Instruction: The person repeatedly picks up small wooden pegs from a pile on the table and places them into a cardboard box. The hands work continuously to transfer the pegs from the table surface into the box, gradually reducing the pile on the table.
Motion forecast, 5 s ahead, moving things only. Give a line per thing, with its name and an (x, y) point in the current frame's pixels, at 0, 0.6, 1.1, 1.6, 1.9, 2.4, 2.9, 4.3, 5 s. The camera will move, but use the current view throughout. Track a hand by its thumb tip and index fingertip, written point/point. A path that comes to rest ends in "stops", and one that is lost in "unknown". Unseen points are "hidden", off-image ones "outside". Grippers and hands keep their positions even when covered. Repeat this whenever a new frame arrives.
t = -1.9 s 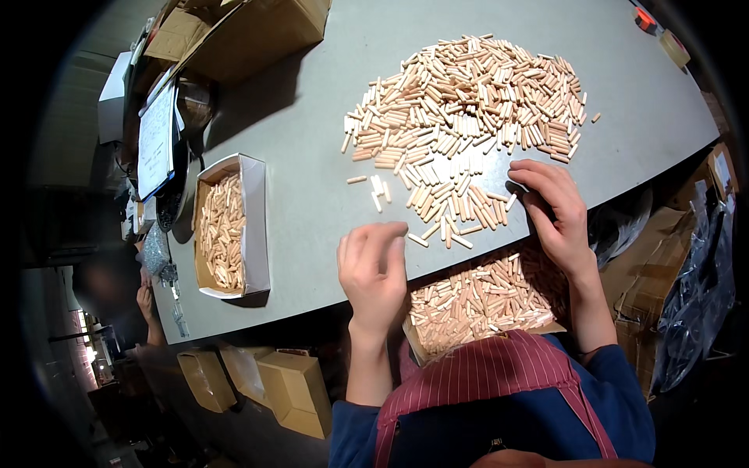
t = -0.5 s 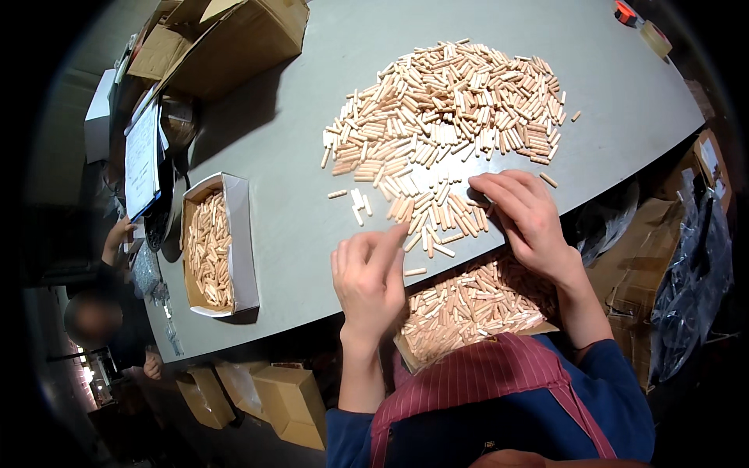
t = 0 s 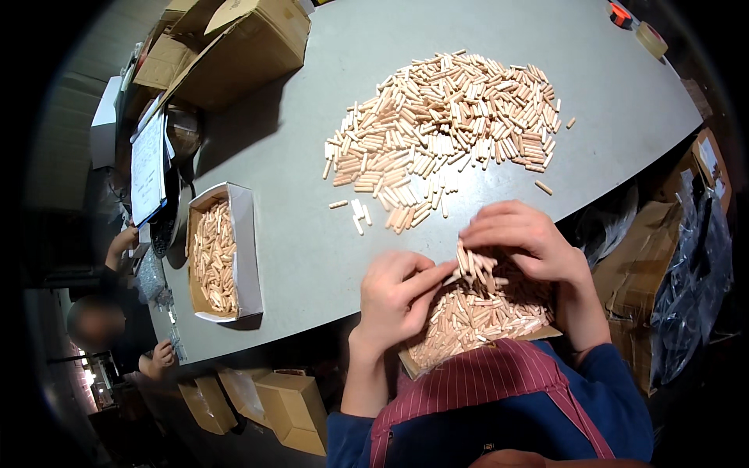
bunch of wooden pegs: (410, 201) (425, 194) (433, 203) (438, 207) (439, 210) (439, 210) (439, 210) (444, 214) (441, 223)
left hand: (431, 285)/(451, 263) (438, 229)/(391, 177) (438, 236)/(410, 191) (419, 226)/(418, 200) (413, 219)/(407, 201) (417, 223)/(413, 203) (418, 221)/(422, 205) (424, 229)/(424, 223) (416, 237)/(408, 190)
right hand: (508, 252)/(468, 241) (463, 221)/(455, 177) (465, 231)/(458, 189) (468, 232)/(461, 194) stops

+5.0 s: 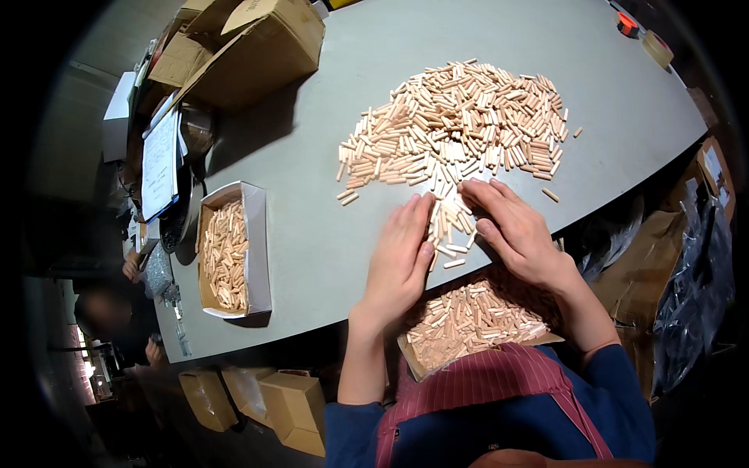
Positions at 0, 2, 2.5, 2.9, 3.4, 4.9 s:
pile of wooden pegs: (459, 122) (467, 118) (479, 122) stops
bunch of wooden pegs: hidden (393, 138) (444, 195) (436, 208) (431, 209) (416, 215)
left hand: (426, 240)/(419, 194) (410, 156)/(353, 112) (440, 200)/(415, 142) (428, 255)/(407, 191) (429, 248)/(378, 196) (211, 269)/(206, 267)
right hand: (483, 223)/(470, 182) (527, 188)/(519, 142) (484, 240)/(473, 197) (470, 295)/(437, 237) (464, 283)/(450, 211) (486, 229)/(477, 201)

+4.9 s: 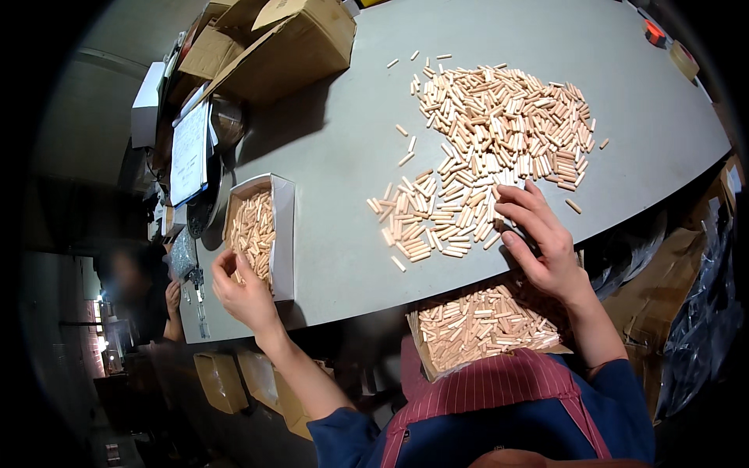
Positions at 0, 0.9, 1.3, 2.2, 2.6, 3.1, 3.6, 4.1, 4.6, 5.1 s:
bunch of wooden pegs: (439, 218) (439, 218) (439, 218) (445, 213) (446, 216) (450, 219) (450, 218) (454, 224) (444, 227) (445, 228)
left hand: (237, 256)/(233, 254) (433, 226)/(434, 222) (230, 258)/(221, 253) (426, 230)/(387, 180) (416, 149)/(424, 130) (409, 244)/(398, 196) (454, 254)/(417, 188) (423, 229)/(379, 186) (353, 227)/(356, 202) (367, 228)/(373, 210)
right hand: (509, 235)/(501, 207) (511, 234)/(501, 213) (516, 231)/(506, 200) (514, 232)/(509, 196) (514, 229)/(508, 199) (521, 222)/(508, 190) (480, 265)/(472, 219) (516, 227)/(509, 187) (532, 219)/(511, 191) (518, 245)/(491, 228)

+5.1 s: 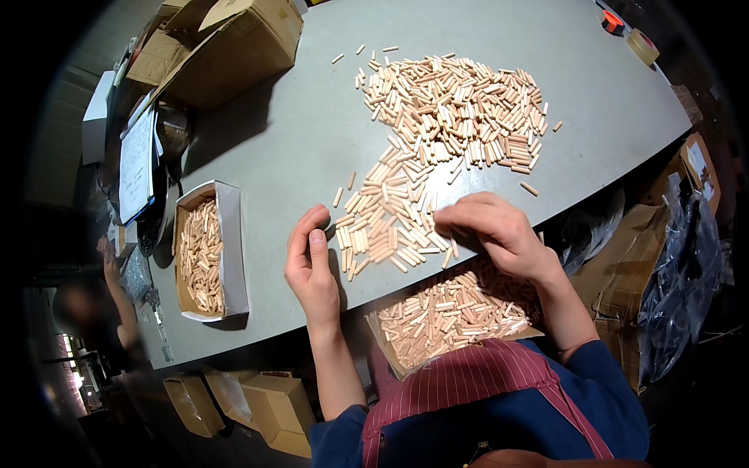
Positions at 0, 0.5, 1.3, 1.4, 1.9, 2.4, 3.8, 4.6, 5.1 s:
bunch of wooden pegs: (396, 222) (381, 228) (381, 238) (378, 238) (384, 238) (395, 252) stops
left hand: (315, 230)/(320, 211) (310, 224)/(311, 203) (313, 232)/(313, 210) (315, 233)/(321, 212) (409, 272)/(338, 231) (366, 283)/(335, 244) (374, 276)/(371, 271) (350, 274)/(356, 275) (356, 269)/(353, 269)
right hand: (475, 234)/(444, 219) (441, 231)/(424, 194) (455, 248)/(431, 220) (471, 255)/(438, 246) (461, 239)/(437, 189) (452, 256)/(432, 194) (452, 252)/(430, 214) unknown

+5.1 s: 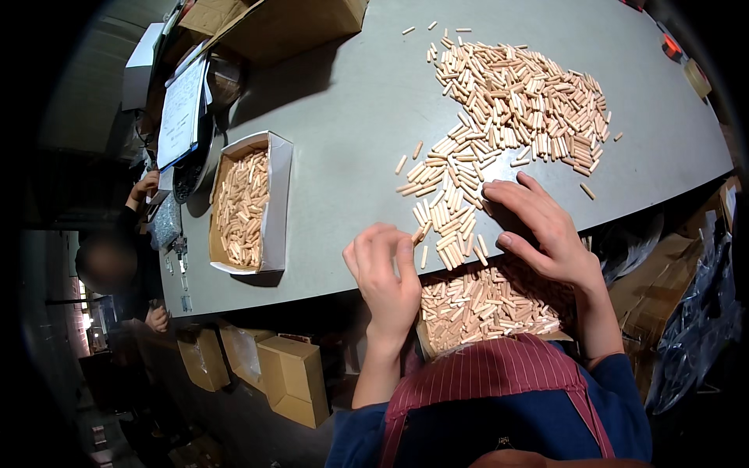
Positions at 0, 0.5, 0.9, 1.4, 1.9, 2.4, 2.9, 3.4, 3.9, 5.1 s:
bunch of wooden pegs: (451, 229) (451, 229) (456, 242) (460, 246) (459, 227) (459, 227) (459, 227) (479, 258) hidden hidden
left hand: (406, 241)/(403, 240) (397, 245)/(396, 235) (412, 250)/(425, 235) (421, 262)/(435, 249) (416, 235)/(416, 195) (412, 239)/(419, 208) (408, 238)/(412, 208) (444, 259)/(466, 238) (421, 201)/(379, 159) (470, 297)/(480, 273)
right hand: (505, 237)/(492, 190) (507, 234)/(491, 190) (512, 243)/(484, 209) (515, 252)/(488, 238) (512, 228)/(488, 189) (516, 229)/(489, 188) (541, 231)/(505, 191) (521, 243)/(479, 217) (536, 202)/(525, 155) (525, 215)/(510, 193)

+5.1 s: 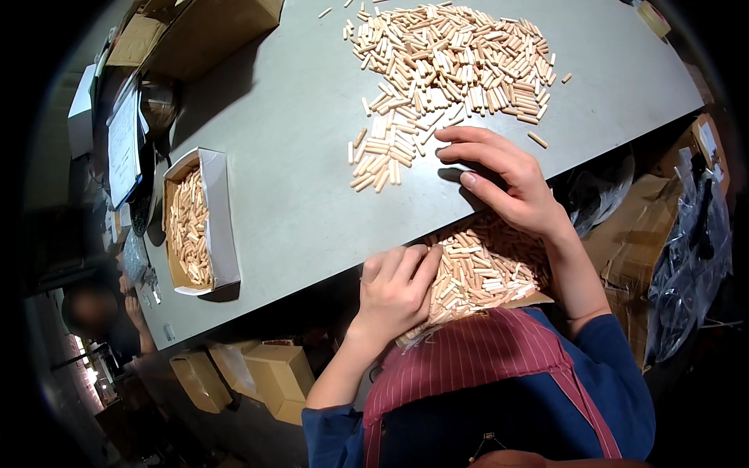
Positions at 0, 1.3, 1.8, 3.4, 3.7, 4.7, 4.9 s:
bunch of wooden pegs: (382, 154) (382, 154) (382, 154) (382, 154) (382, 154) (381, 193) (388, 190)
left hand: (430, 273)/(435, 246) (438, 214)/(437, 209) (440, 210)/(439, 205) (436, 261)/(437, 245) (360, 196)/(347, 165) (376, 230)/(318, 170) (368, 234)/(322, 170)
right hand: (470, 178)/(447, 157) (460, 202)/(458, 199) (466, 206)/(456, 198) (471, 202)/(468, 201) (469, 183)/(459, 172) (457, 181)/(438, 129) (456, 197)/(427, 150)

